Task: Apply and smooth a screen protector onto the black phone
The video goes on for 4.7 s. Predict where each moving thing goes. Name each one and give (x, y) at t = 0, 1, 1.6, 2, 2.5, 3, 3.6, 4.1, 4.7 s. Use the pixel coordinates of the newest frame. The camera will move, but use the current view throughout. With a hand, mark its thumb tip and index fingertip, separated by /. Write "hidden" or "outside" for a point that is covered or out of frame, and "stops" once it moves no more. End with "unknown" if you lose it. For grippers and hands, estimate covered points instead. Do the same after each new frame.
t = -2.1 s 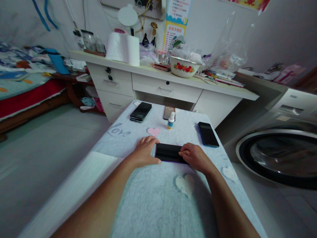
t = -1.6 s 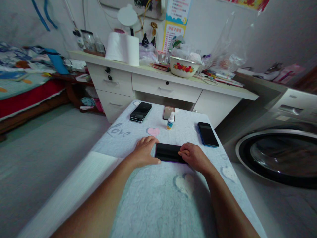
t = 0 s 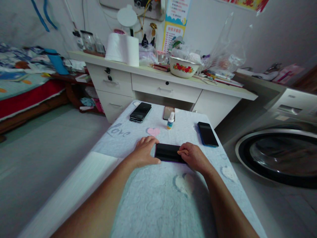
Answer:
small orange cloth: hidden (179, 154) hidden hidden hidden hidden hidden (183, 161) hidden
right hand: (180, 152)/(179, 154) (180, 153)/(180, 155) (179, 153)/(179, 155) (180, 150)/(178, 150) (183, 147)/(182, 149) (183, 148)/(181, 150) (181, 155)/(181, 157) (185, 161)/(186, 163) (184, 149)/(183, 150)

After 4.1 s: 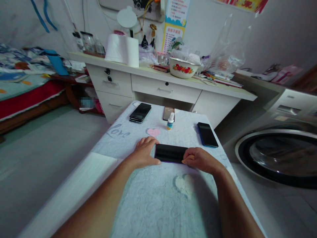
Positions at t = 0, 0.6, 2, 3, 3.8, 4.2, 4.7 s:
small orange cloth: (183, 162) hidden hidden hidden (190, 163) (191, 159) hidden
right hand: (185, 162)/(186, 164) (184, 150)/(183, 151) (189, 163)/(188, 165) (187, 149)/(186, 150) (192, 164)/(193, 165) (192, 160)/(192, 160) (191, 150)/(190, 151)

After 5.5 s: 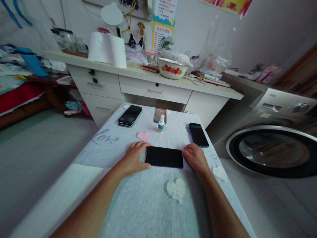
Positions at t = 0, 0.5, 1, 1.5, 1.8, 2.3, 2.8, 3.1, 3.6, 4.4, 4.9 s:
black phone with purple edge: (164, 157) (165, 156) (167, 157) (172, 153) (177, 148) (191, 135) (203, 132) (202, 135) stops
small orange cloth: hidden (187, 157) (192, 158) (196, 159) (199, 160) (206, 154) (213, 153) (210, 149) hidden hidden hidden
left hand: (148, 165)/(151, 147) (148, 162)/(153, 144) (150, 161)/(155, 142) (158, 151)/(156, 142) (166, 147)/(164, 143) (194, 152)/(192, 145) (201, 145)/(199, 138) (200, 144)/(198, 139) (199, 143)/(196, 138) (198, 146)/(196, 142) (197, 147)/(196, 139)
right hand: (185, 151)/(184, 152) (184, 150)/(183, 152) (186, 155)/(186, 158) (193, 157)/(190, 158) (196, 151)/(195, 154) (206, 145)/(205, 147) (214, 144)/(214, 148) (212, 144)/(212, 147) unknown

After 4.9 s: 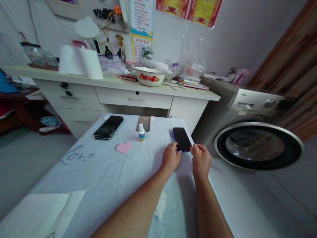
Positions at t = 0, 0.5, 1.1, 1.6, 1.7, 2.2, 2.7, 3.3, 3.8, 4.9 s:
black phone: (109, 126) (109, 126) (109, 126) (109, 125) (109, 126) (103, 129) (108, 153) (141, 171) (144, 175) (146, 176)
small orange cloth: hidden (175, 152) (162, 159) (162, 159) (162, 158) (162, 162) (159, 163) (162, 162) hidden (150, 170)
left hand: (180, 152)/(179, 144) (159, 145)/(162, 143) (109, 138)/(95, 131) (114, 134)/(98, 132) (113, 134)/(97, 132) (105, 133)/(88, 135) (102, 167)/(91, 162) (140, 189)/(128, 179) (147, 200)/(133, 183) (141, 156)/(147, 150)
right hand: (195, 144)/(193, 146) (177, 152)/(176, 151) (164, 158)/(165, 159) (164, 157)/(165, 159) (164, 158)/(166, 159) (163, 161)/(166, 161) (161, 161)/(163, 164) (157, 161)/(159, 157) (155, 160)/(156, 161) (153, 170)/(149, 171)

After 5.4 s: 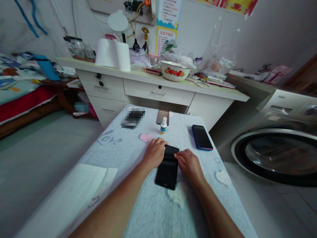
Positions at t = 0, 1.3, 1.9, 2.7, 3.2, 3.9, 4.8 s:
small orange cloth: (175, 156) (166, 167) (174, 153) hidden hidden hidden hidden
left hand: (164, 147)/(168, 145) (160, 145)/(165, 145) (160, 145)/(165, 145) (157, 145)/(162, 145) (158, 145)/(162, 146) (157, 145)/(162, 145) (157, 145)/(161, 143)
right hand: (177, 156)/(175, 157) (170, 169)/(164, 170) (176, 153)/(174, 154) (167, 146)/(165, 148) (172, 146)/(170, 149) (166, 146)/(164, 148) (164, 146)/(161, 147)

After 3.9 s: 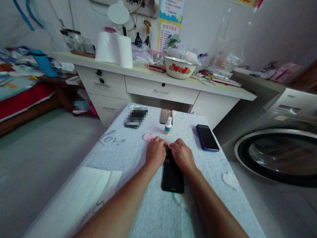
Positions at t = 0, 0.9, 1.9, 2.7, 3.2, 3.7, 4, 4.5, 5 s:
right hand: (171, 147)/(169, 149) (169, 147)/(166, 149) (180, 148)/(177, 149) (179, 152)/(175, 153) (182, 149)/(180, 150) (179, 150)/(177, 151) (177, 149)/(175, 150) (168, 148)/(166, 150) (181, 149)/(178, 150)

